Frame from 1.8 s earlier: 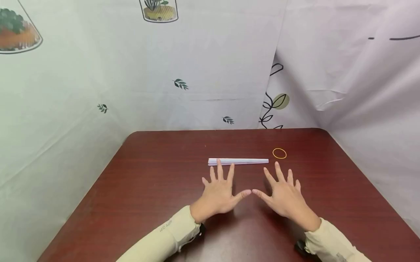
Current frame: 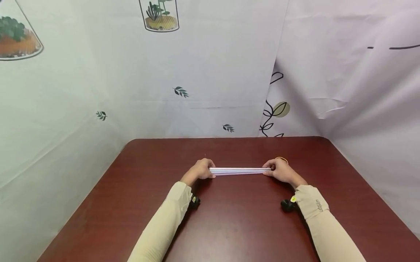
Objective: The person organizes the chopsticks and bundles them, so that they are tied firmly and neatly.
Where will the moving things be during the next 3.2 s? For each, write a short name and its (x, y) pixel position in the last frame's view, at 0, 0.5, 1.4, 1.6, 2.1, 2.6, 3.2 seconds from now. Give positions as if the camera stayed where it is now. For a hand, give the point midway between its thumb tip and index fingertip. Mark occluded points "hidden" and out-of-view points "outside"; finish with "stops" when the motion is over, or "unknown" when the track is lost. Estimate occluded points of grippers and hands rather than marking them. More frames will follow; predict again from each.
bundle of pastel chopsticks: (240, 171) (240, 172) (240, 174) (241, 171) (242, 160) (243, 141) (245, 136)
left hand: (212, 175) (211, 176) (211, 178) (211, 175) (215, 162) (219, 143) (221, 140)
right hand: (262, 173) (263, 175) (261, 179) (262, 176) (261, 165) (260, 146) (264, 136)

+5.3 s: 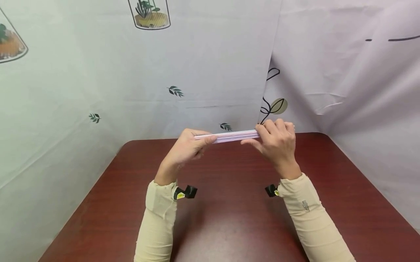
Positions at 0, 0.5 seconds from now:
left hand: (214, 141) (213, 125)

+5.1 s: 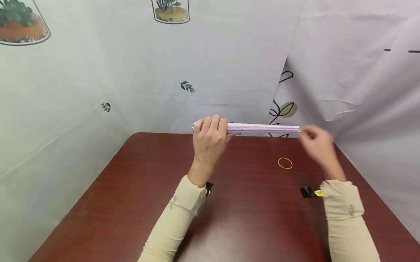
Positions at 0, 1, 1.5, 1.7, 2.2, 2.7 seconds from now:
yellow rubber band: (285, 163) (279, 145) (293, 132) (303, 129) (305, 128) (295, 128)
right hand: (297, 132) (281, 145) (300, 119) (303, 118) (304, 122) (288, 124)

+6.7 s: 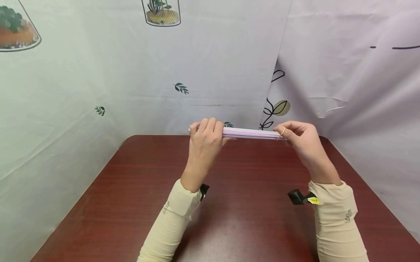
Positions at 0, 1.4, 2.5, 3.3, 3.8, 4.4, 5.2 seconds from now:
bundle of pastel chopsticks: (241, 133) (233, 129) (237, 130) (240, 133) stops
yellow rubber band: (282, 133) (270, 133) (281, 129) (284, 133) (279, 136) (279, 134) (276, 137)
left hand: (224, 133) (215, 132) (219, 133) (222, 135) (221, 135) (219, 135) (221, 131)
right hand: (275, 130) (261, 137) (283, 116) (278, 131) (275, 138) (278, 136) (268, 138)

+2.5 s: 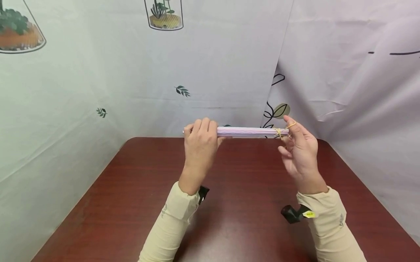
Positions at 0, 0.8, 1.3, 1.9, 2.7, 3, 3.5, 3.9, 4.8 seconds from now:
bundle of pastel chopsticks: (238, 132) (242, 134) (242, 136) (241, 134) (243, 136) (241, 136) (246, 137) (251, 141) (258, 145)
yellow rubber band: (282, 131) (285, 135) (280, 137) (280, 136) (277, 139) (274, 139) (270, 140) (268, 142) (263, 145)
left hand: (220, 135) (223, 137) (222, 137) (221, 137) (222, 132) (216, 129) (221, 132) (224, 134) (229, 138)
right hand: (284, 118) (279, 133) (276, 140) (279, 138) (269, 139) (267, 137) (267, 139) (260, 140) (259, 149)

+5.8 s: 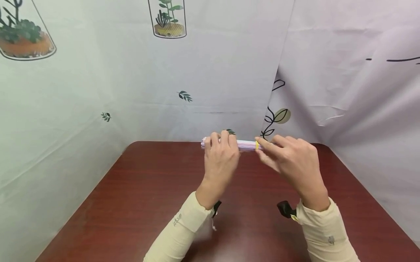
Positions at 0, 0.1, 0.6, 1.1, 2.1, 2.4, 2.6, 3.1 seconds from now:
bundle of pastel chopsticks: (257, 146) (256, 146) (254, 146) (265, 144) (260, 147) (252, 150) (249, 153) hidden
yellow rubber band: (257, 146) (257, 146) (257, 146) (271, 144) (264, 147) (254, 150) (252, 153) hidden
left hand: (230, 142) (229, 141) (230, 141) (232, 148) (232, 150) (229, 151) (228, 154) unknown
right hand: (257, 145) (257, 144) (272, 149) (288, 148) (282, 150) (269, 153) (265, 156) unknown

